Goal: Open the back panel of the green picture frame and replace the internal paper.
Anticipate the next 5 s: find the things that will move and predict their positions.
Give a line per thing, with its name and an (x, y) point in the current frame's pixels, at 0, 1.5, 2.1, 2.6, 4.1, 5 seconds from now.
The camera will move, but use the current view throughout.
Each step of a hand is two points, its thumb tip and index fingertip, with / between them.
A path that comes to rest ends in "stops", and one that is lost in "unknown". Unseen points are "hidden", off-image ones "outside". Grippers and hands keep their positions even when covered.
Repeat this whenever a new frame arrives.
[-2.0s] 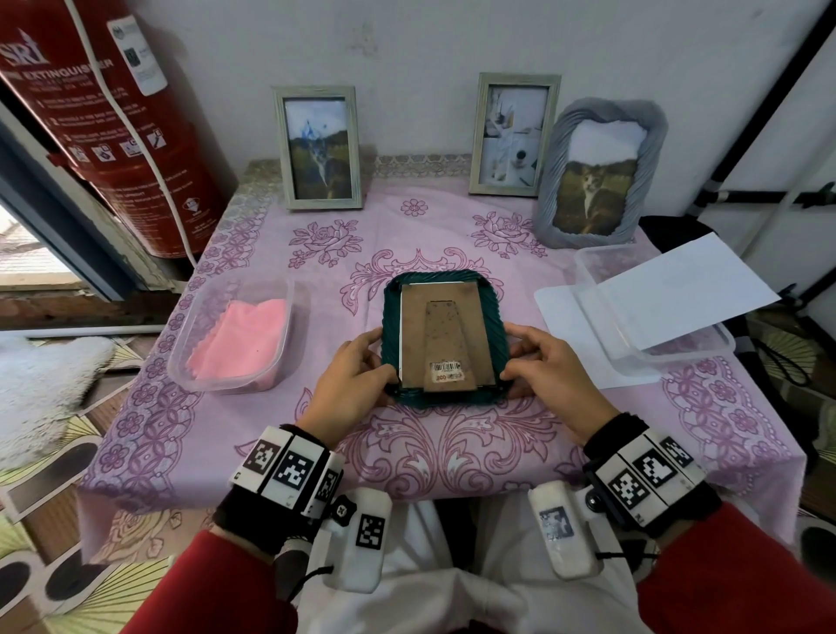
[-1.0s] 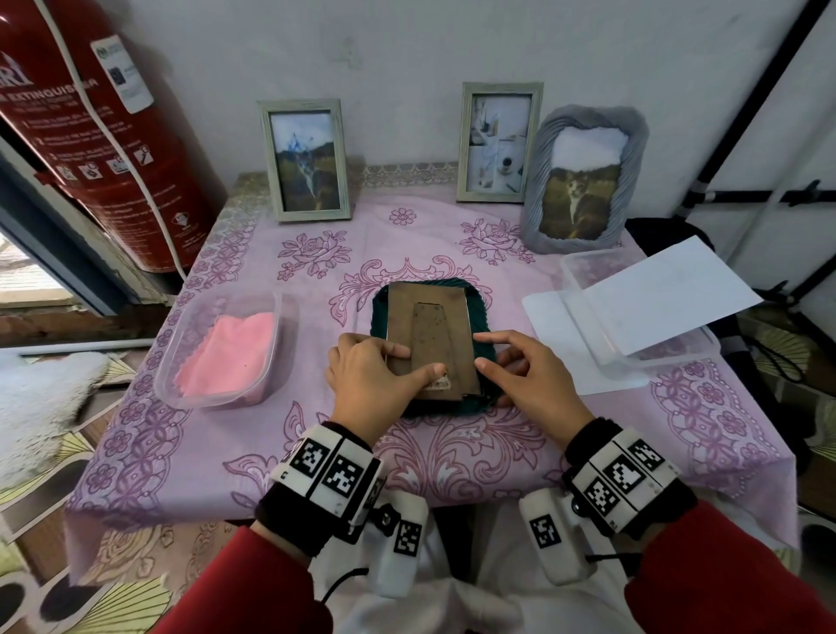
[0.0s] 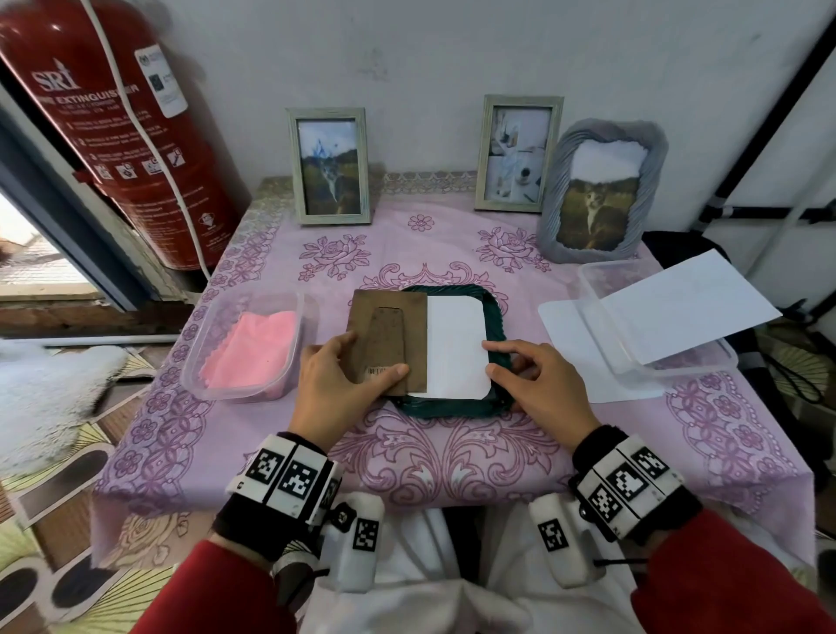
brown back panel: (388, 341) (339, 346) stops
white rounded-corner paper with printed front: (448, 346) (451, 347) (450, 342) (430, 332) (594, 326) (643, 302)
left hand: (399, 365)/(351, 328) (425, 360)/(398, 352) (414, 353)/(394, 346) (396, 339)/(378, 324) (565, 348)/(548, 336) (598, 302)/(578, 275)
right hand: (489, 365)/(483, 342) (490, 368)/(482, 343) (490, 369)/(485, 341) (489, 367)/(483, 341) (620, 322)/(617, 304) (635, 300)/(644, 267)

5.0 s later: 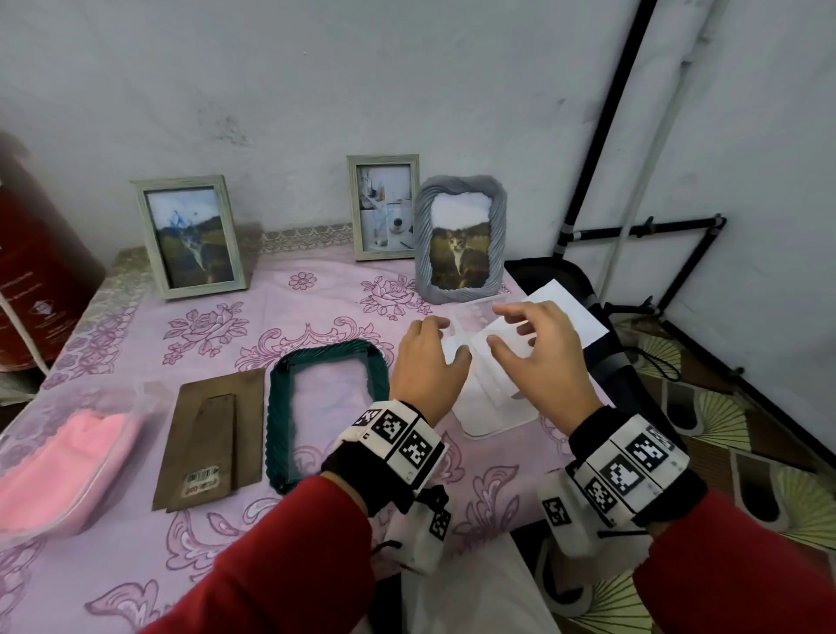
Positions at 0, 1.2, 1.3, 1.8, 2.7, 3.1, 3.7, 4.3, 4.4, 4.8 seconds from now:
white rounded-corner paper with printed front: (481, 350) (555, 242) (538, 235) (327, 305) (268, 428) (270, 431) (274, 436) (269, 438) (270, 439) (265, 444)
left hand: (464, 343)/(445, 319) (478, 303)/(459, 252) (461, 293)/(447, 246) (357, 320)/(334, 267) (303, 406)/(290, 368) (305, 410)/(287, 376) (306, 412)/(289, 381) (281, 408)/(261, 374) (253, 408)/(232, 379) (239, 437)/(188, 429)
right hand: (492, 338)/(495, 307) (556, 251)/(571, 235) (538, 246)/(554, 230) (410, 305)/(427, 268) (362, 392)/(354, 360) (365, 402)/(353, 379) (362, 404)/(361, 392) (363, 403)/(360, 387) (361, 404)/(360, 368) (359, 409)/(358, 371)

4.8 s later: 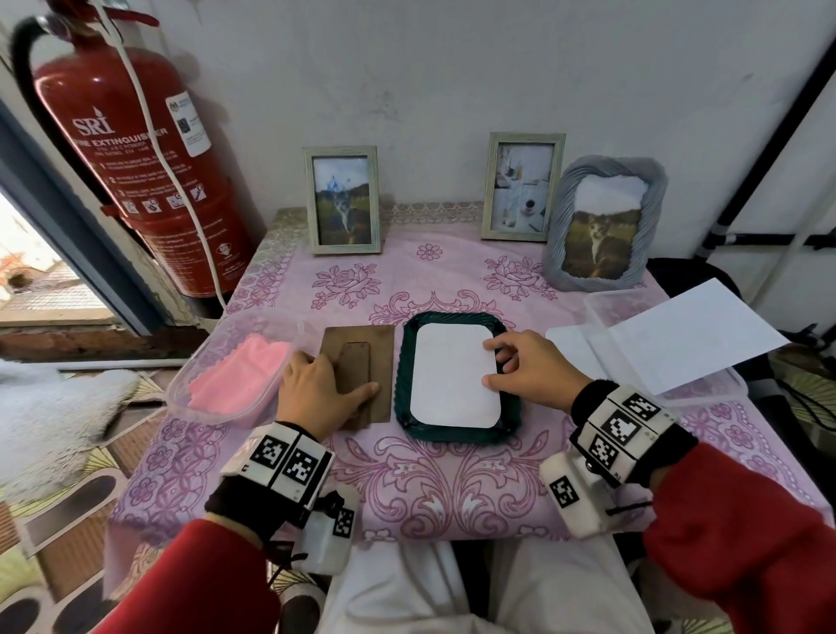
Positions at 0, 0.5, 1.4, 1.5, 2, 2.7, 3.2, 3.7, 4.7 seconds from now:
brown back panel: (355, 374) (361, 375) (444, 358) (450, 361) (457, 368) (456, 371) stops
white rounded-corner paper with printed front: (455, 375) (480, 374) (480, 374) (480, 374) hidden hidden hidden hidden hidden
left hand: (374, 380)/(331, 365) (360, 362)/(328, 347) (403, 342)/(406, 321) (410, 344)/(412, 326) (418, 352)/(417, 335) (420, 357)/(415, 338) (418, 366)/(414, 350) (420, 377)/(413, 354) (418, 389)/(410, 368)
right hand: (482, 377)/(483, 342) (509, 367)/(507, 335) (507, 375)/(504, 332) (506, 374)/(505, 333) (504, 374)/(503, 332) (505, 373)/(501, 335) (490, 370)/(494, 341) (485, 381)/(494, 342) (489, 386)/(500, 378)

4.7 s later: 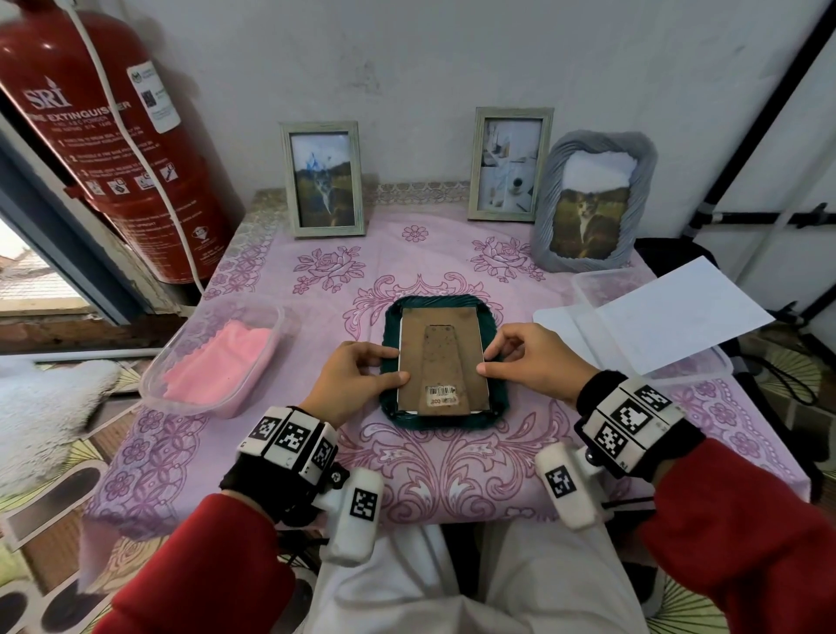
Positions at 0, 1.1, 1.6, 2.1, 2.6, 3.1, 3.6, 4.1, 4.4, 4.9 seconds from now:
left hand: (404, 374)/(396, 353) (410, 343)/(384, 315) (408, 345)/(389, 315) (408, 345)/(391, 316) (407, 345)/(392, 316) (407, 346)/(390, 313) (406, 346)/(390, 313) (405, 342)/(390, 314) (395, 369)/(387, 348) (412, 414)/(403, 383)
right hand: (477, 369)/(487, 361) (466, 336)/(485, 309) (466, 335)/(481, 309) (469, 336)/(481, 310) (471, 338)/(482, 311) (471, 335)/(476, 311) (471, 334)/(471, 309) (471, 333)/(470, 310) (489, 366)/(484, 359) (489, 406)/(489, 385)

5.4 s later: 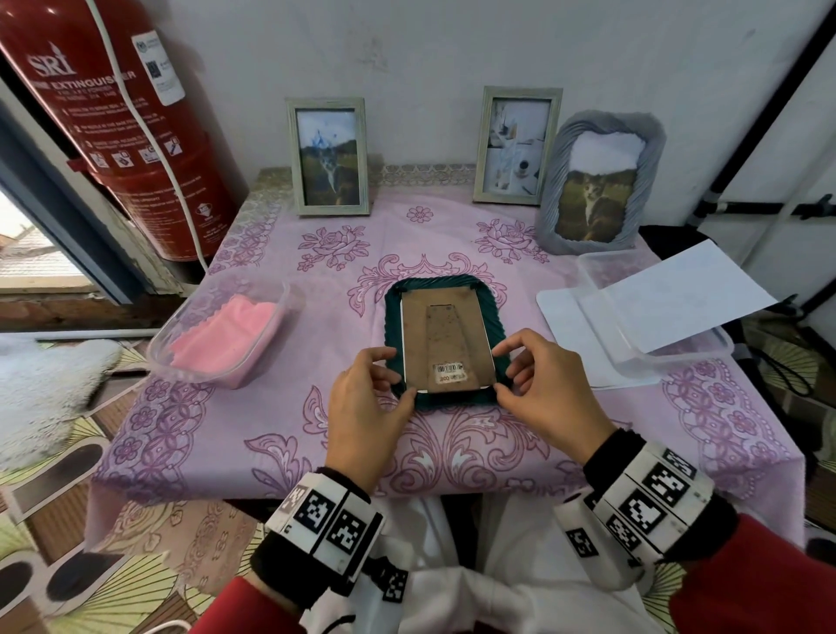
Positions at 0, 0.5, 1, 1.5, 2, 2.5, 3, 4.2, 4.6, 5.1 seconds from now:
green picture frame: (445, 340) (445, 340) (443, 342) (444, 343) (444, 342) (444, 344) (443, 343) (497, 208) (473, 254) (435, 315)
white rounded-corner paper with printed front: hidden hidden hidden hidden hidden hidden hidden (496, 204) (473, 250) (435, 309)
left hand: (415, 388)/(398, 353) (412, 392)/(409, 363) (410, 391)/(402, 385) (411, 395)/(411, 392) (412, 393)/(409, 388) (408, 393)/(412, 392) (386, 348)/(376, 345) (475, 270)/(479, 231) (405, 255)/(396, 208) (383, 301)/(378, 266)
right hand: (495, 387)/(493, 358) (500, 386)/(491, 361) (501, 388)/(493, 362) (501, 390)/(493, 364) (499, 388)/(501, 381) (499, 390)/(502, 391) (449, 365)/(442, 351) (531, 177)/(540, 169) (543, 208)/(538, 201) (470, 298)/(487, 263)

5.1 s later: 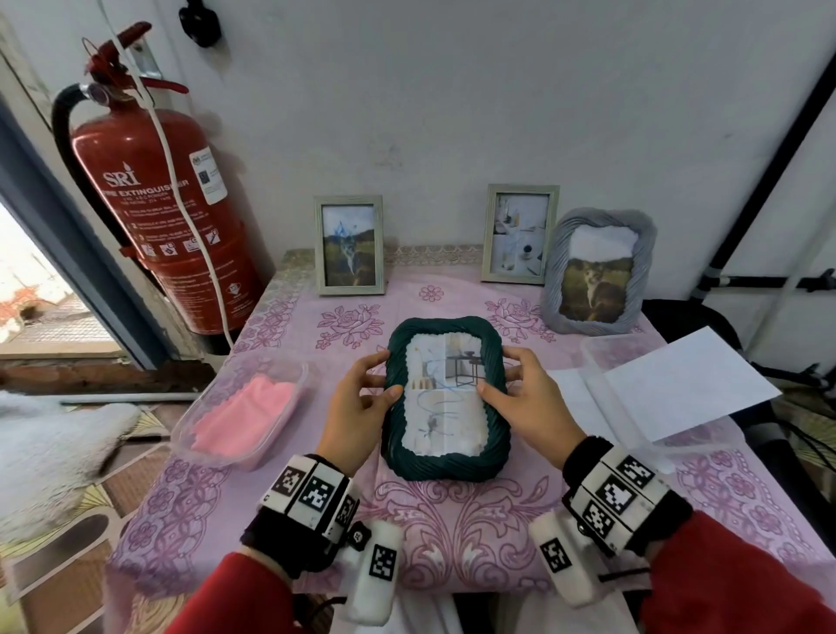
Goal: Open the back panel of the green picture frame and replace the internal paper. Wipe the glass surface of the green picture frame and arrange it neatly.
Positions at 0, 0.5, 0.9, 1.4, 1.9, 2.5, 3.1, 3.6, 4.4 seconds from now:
green picture frame: (445, 397) (436, 414) stops
white rounded-corner paper with printed front: (445, 393) (435, 410) (434, 414) (428, 417) stops
pink cloth: (243, 417) (243, 417) (243, 417) (261, 402) (258, 405) (407, 363) (435, 410) (419, 418) (424, 400)
left hand: (396, 384)/(391, 350) (395, 397)/(387, 374) (393, 389)/(387, 370) (270, 416)/(276, 396) (259, 398)/(264, 385) (415, 359)/(416, 341) (413, 435)/(404, 361) (407, 466)/(408, 366) (411, 469)/(409, 366)
right hand: (479, 382)/(495, 347) (471, 411)/(475, 379) (474, 418)/(478, 375) (478, 417)/(477, 375) (478, 417)/(477, 376) (478, 416)/(479, 376) (477, 387)/(482, 354) (410, 429)/(408, 404) (429, 414)/(424, 411)

